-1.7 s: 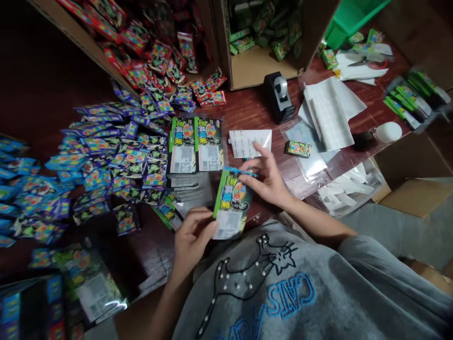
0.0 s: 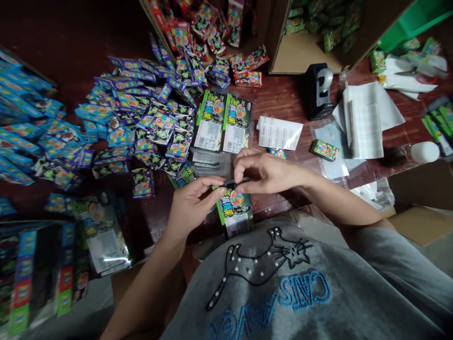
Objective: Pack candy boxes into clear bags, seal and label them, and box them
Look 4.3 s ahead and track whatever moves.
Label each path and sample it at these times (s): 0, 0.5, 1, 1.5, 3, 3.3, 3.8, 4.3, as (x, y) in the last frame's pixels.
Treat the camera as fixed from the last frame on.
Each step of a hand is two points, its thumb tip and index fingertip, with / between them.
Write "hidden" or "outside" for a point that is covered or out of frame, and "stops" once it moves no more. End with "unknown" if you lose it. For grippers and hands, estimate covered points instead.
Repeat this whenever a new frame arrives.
clear candy bag with green and black print: (235, 208) (226, 209) (96, 218) (93, 236) stops
clear candy bag with green and black print: (236, 124) (236, 124) (236, 124) (225, 126) (210, 187) (220, 187) (231, 182) (231, 182)
blue candy box: (277, 153) (277, 153) (277, 153) (277, 153) (277, 153) (277, 153) (276, 155) (277, 166)
purple candy box: hidden hidden hidden hidden hidden hidden (153, 131) (210, 117)
left hand: (227, 190)/(223, 186) (220, 200)/(216, 186) (133, 218)/(83, 204) (200, 148)/(202, 143) (207, 191)/(204, 195) (216, 196)/(206, 185) (155, 133)/(139, 126) (213, 122)/(211, 114)
right hand: (237, 188)/(238, 183) (222, 188)/(221, 186) (126, 185)/(107, 158) (242, 168)/(228, 162) (211, 184)/(220, 183) (224, 182)/(232, 181) (271, 164)/(282, 160) (276, 186)/(286, 154)

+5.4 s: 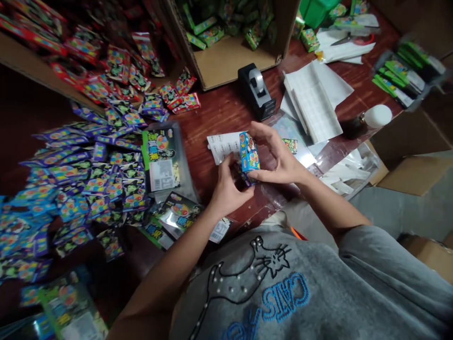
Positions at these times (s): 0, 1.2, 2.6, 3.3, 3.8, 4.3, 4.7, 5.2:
clear candy bag with green and black print: (190, 217) (190, 217) (190, 217) (203, 217) (207, 228) (216, 226) (221, 227) (232, 212)
blue candy box: (248, 154) (235, 192) (235, 192) (231, 188) (233, 196) (240, 206) hidden hidden
purple candy box: hidden (251, 174) hidden hidden hidden (246, 204) (245, 212) (251, 202)
red candy box: hidden (187, 104) (274, 154) (270, 164) stops
green candy box: (290, 146) (276, 167) (290, 171) (285, 164) stops
right hand: (251, 177)/(248, 120) (284, 167)/(281, 157) (290, 183)/(288, 154) (241, 206)/(227, 175) (234, 223)/(220, 195) (255, 217)/(231, 191) (255, 222)/(232, 199) (254, 218)/(235, 192)

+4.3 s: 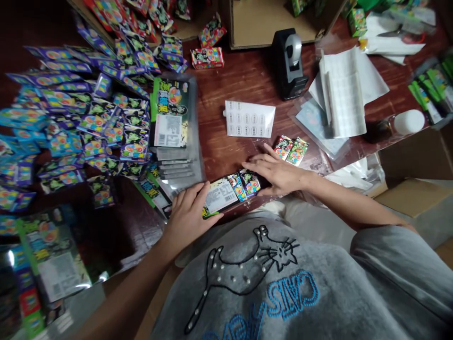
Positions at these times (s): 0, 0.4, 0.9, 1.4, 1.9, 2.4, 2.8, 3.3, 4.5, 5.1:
clear candy bag with green and black print: (214, 196) (219, 199) (234, 186) (234, 180) (234, 180) (237, 183) (244, 180) (241, 176) (218, 180) (224, 177)
red candy box: (282, 147) (282, 147) (282, 147) (268, 172) (255, 177) (256, 180) hidden hidden hidden hidden
green candy box: (297, 151) (297, 151) (297, 151) (278, 169) (271, 173) (265, 178) (263, 174) hidden hidden hidden
left hand: (218, 210)/(211, 181) (223, 209)/(218, 181) (236, 201)/(230, 171) (235, 196)/(232, 166) (237, 194)/(233, 165) (238, 196)/(234, 167) (242, 195)/(239, 167) (235, 164)/(224, 141) (205, 155)/(204, 158) (215, 155)/(212, 158)
right hand: (255, 197)/(237, 164) (254, 202)/(237, 172) (255, 197)/(242, 165) (272, 187)/(264, 161) (259, 190)/(249, 168) (261, 198)/(247, 165) (265, 191)/(251, 160) (251, 152)/(240, 144) (221, 152)/(224, 155) (232, 128)/(226, 118)

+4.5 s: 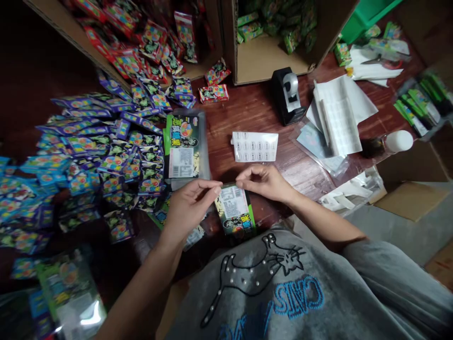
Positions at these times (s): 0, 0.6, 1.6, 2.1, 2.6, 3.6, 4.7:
clear candy bag with green and black print: (234, 210) (238, 204) (238, 194) (238, 197) (237, 206) (239, 212) (228, 201)
white label sheet: (255, 146) (254, 146) (252, 154) (243, 149) (251, 150) stops
left hand: (221, 186)/(219, 187) (230, 185)/(226, 186) (231, 136)/(237, 126) (232, 174)/(233, 174) (231, 183)/(229, 183) (229, 191)/(231, 188) (219, 230)/(205, 218)
right hand: (237, 184)/(238, 184) (243, 159)/(237, 150) (238, 138)/(239, 140) (253, 157)/(245, 134) (241, 178)/(235, 141) (238, 189)/(221, 151) (245, 180)/(272, 140)

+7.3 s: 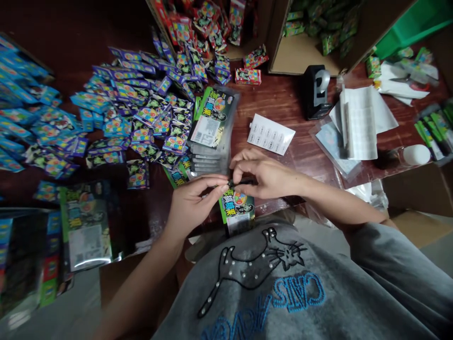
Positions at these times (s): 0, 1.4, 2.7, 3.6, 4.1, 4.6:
printed display box with lid: (30, 260) (30, 260) (36, 255) (1, 263) (31, 250) outside
stack of filled candy bags: (88, 233) (86, 254) (29, 278) outside hidden hidden
left hand: (225, 188)/(226, 184) (129, 265)/(82, 271) outside outside outside (9, 298)/outside
right hand: (238, 187)/(236, 183) (17, 219)/(38, 204) (36, 264)/(19, 287) outside outside (10, 235)/outside

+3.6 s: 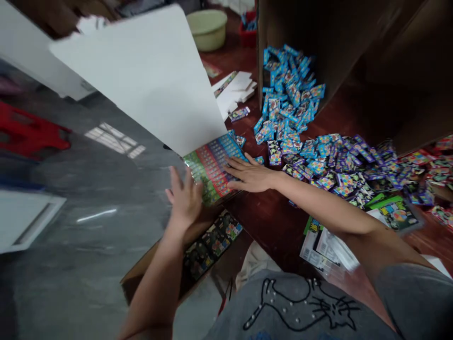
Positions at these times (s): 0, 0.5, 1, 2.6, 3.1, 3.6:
printed display box with lid: (214, 167) (226, 174) (216, 166) hidden hidden (228, 159)
left hand: (196, 180)/(184, 165) (220, 188)/(207, 159) (222, 196)/(223, 173) unknown
right hand: (226, 184)/(221, 165) (274, 184)/(264, 144) (248, 173)/(232, 172) outside outside outside

